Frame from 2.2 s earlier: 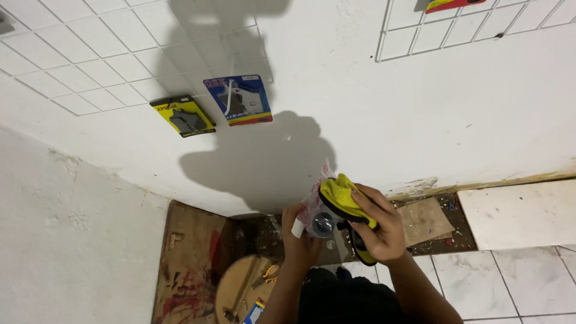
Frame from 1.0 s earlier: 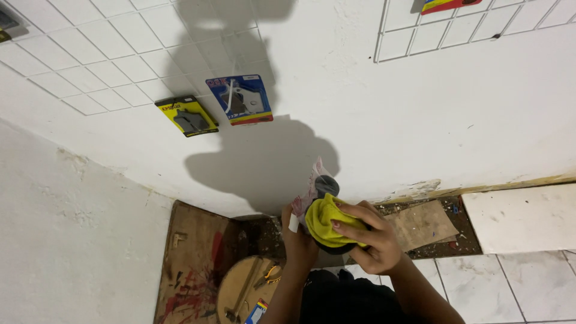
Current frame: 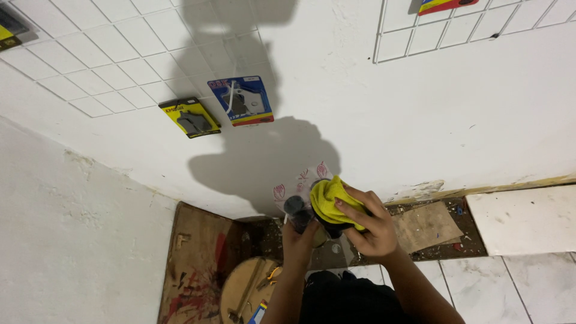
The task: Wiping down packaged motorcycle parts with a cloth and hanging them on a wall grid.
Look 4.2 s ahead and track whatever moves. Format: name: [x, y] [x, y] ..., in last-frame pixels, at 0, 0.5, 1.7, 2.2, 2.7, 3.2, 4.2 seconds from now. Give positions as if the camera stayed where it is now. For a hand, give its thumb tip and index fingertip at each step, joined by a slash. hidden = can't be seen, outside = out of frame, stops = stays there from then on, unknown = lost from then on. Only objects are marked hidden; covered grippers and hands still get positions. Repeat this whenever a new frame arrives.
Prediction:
yellow cloth with black trim: [333, 203] [334, 209] [344, 215] [376, 218] [357, 221] [333, 208] [345, 200]
clear bag of handlebar grips: [301, 200] [297, 198] [290, 196] [303, 200] [309, 203] [293, 203] [298, 199]
left hand: [315, 224]/[311, 212] [306, 217]/[303, 205] [293, 211]/[287, 199] [305, 211]/[301, 202] [320, 220]/[317, 209] [304, 216]/[301, 204] [305, 212]/[301, 201]
right hand: [344, 224]/[338, 204] [347, 227]/[337, 208] [357, 235]/[345, 213] [388, 199]/[375, 184] [368, 206]/[370, 185] [343, 218]/[339, 194] [349, 214]/[339, 201]

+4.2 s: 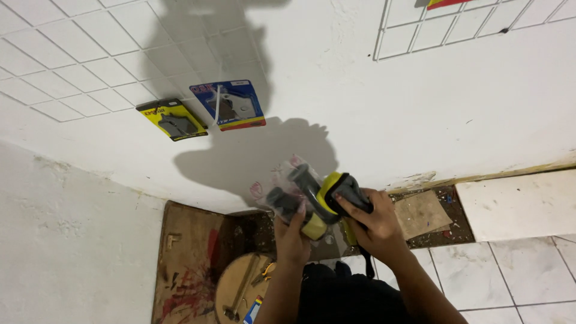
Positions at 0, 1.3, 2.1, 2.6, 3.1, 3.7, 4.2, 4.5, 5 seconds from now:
yellow cloth with black trim: [343, 200] [369, 180] [348, 198] [349, 202] [342, 222] [337, 229] [334, 228] [327, 220] [354, 201]
clear bag of handlebar grips: [293, 198] [295, 196] [293, 194] [299, 196] [311, 195] [311, 196] [303, 195] [294, 197] [306, 200]
left hand: [301, 211]/[296, 200] [306, 213]/[299, 204] [312, 213]/[307, 203] [317, 212]/[314, 201] [322, 225]/[320, 210] [324, 221]/[320, 206] [317, 218]/[312, 207] [314, 216]/[308, 207] [314, 220]/[313, 207]
right hand: [347, 214]/[337, 202] [376, 190]/[380, 186] [346, 210]/[351, 208] [358, 216]/[364, 202] [338, 238]/[334, 215] [329, 244]/[331, 237] [329, 232]/[332, 208] [316, 251]/[320, 214] [353, 206]/[355, 191]

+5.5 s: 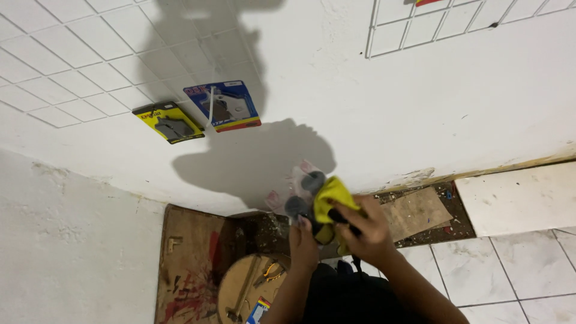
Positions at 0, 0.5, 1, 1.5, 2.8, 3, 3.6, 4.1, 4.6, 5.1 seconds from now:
yellow cloth with black trim: [333, 205] [351, 214] [360, 212] [361, 214] [336, 218] [323, 228] stops
clear bag of handlebar grips: [301, 195] [303, 207] [302, 207] [301, 211] [292, 205] [288, 201] stops
left hand: [304, 222]/[312, 219] [282, 219]/[300, 202] [280, 211]/[307, 207] [270, 210]/[297, 209] [284, 223]/[297, 219] [294, 227]/[299, 226] [288, 224]/[295, 221] [282, 219]/[292, 212] [278, 220]/[291, 219] [279, 219]/[291, 214]
right hand: [339, 218]/[336, 207] [351, 224]/[346, 210] [358, 213]/[355, 206] [361, 215]/[357, 209] [336, 229]/[333, 215] [326, 243]/[320, 226] [329, 241]/[325, 225] [325, 242]/[319, 225] [324, 242]/[320, 226] [332, 244]/[324, 225]

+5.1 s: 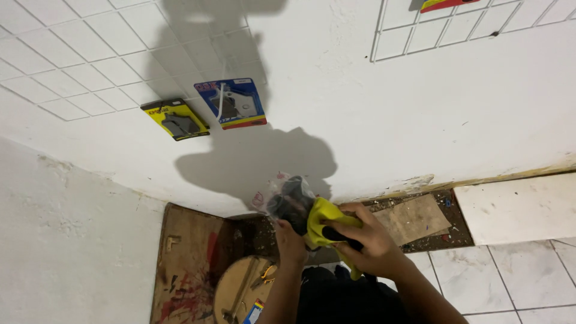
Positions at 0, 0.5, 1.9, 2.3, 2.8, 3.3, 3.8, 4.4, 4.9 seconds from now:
yellow cloth with black trim: [328, 226] [338, 221] [343, 213] [345, 213] [348, 228] [353, 219] [347, 214] [340, 217] [335, 225]
clear bag of handlebar grips: [288, 203] [292, 207] [309, 214] [307, 213] [317, 216] [321, 218] [320, 222] [315, 224] [305, 216]
left hand: [282, 221]/[294, 216] [281, 221]/[295, 215] [299, 225]/[309, 222] [298, 229]/[303, 232] [331, 236]/[317, 208] [329, 232]/[323, 221] [331, 233]/[321, 212] [317, 238]/[313, 216] [316, 238]/[303, 209]
right hand: [335, 245]/[327, 227] [343, 239]/[333, 219] [346, 229]/[342, 211] [347, 227]/[342, 208] [360, 246]/[351, 232] [361, 239]/[349, 222] [354, 232]/[342, 210] [344, 233]/[334, 213] [345, 243]/[336, 227]

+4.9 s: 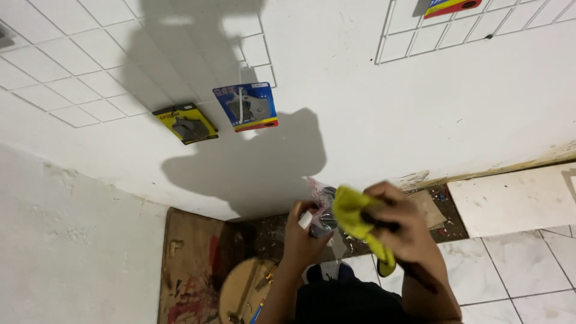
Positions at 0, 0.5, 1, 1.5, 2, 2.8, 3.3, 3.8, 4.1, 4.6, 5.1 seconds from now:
yellow cloth with black trim: [357, 218] [336, 218] [340, 205] [359, 198] [344, 221] [316, 221] [318, 216] [319, 212] [333, 199] [352, 185] [358, 208]
clear bag of handlebar grips: [320, 212] [311, 214] [317, 214] [303, 202] [308, 199] [292, 185] [296, 183] [295, 184] [308, 200] stops
left hand: [332, 233]/[318, 205] [327, 233]/[323, 209] [334, 227]/[320, 207] [302, 211]/[304, 200] [299, 191]/[306, 190] [271, 189]/[296, 171] [281, 196]/[283, 167] [285, 204]/[295, 196] [296, 205]/[309, 197] [295, 202]/[314, 199] [285, 200]/[304, 181]
right hand: [370, 234]/[357, 219] [343, 235]/[330, 220] [342, 215]/[334, 200] [362, 199]/[357, 189] [340, 215]/[336, 207] [320, 237]/[312, 223] [323, 228]/[316, 216] [323, 223]/[321, 212] [336, 201]/[333, 195] [353, 184]/[353, 174] [356, 198]/[352, 199]

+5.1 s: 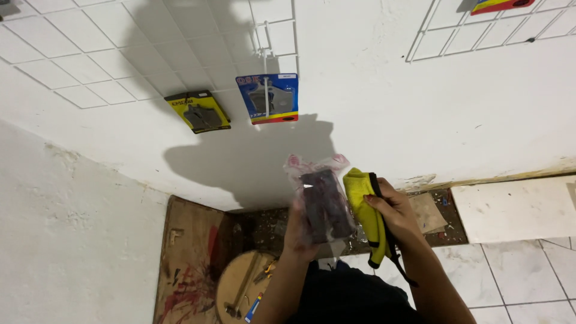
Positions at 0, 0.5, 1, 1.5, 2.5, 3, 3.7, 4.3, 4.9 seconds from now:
yellow cloth with black trim: [367, 211] [374, 208] [366, 200] [361, 179] [370, 188] [354, 210] [353, 201] [350, 183] [332, 214]
clear bag of handlebar grips: [321, 200] [321, 201] [308, 200] [304, 198] [300, 189] [307, 196] [298, 198] [302, 202] [305, 196]
left hand: [294, 199]/[315, 180] [321, 211]/[311, 198] [316, 203]/[305, 197] [305, 200]/[301, 196] [278, 182]/[302, 177] [295, 193]/[305, 189] [296, 208]/[297, 200] [305, 216]/[300, 204] [314, 221]/[309, 205]
right hand: [365, 201]/[362, 201] [374, 195]/[371, 195] [366, 200]/[370, 194] [360, 184]/[362, 169] [372, 197]/[374, 194] [358, 229]/[354, 204] [353, 209]/[353, 194] [348, 187]/[351, 171] [335, 230]/[329, 208]

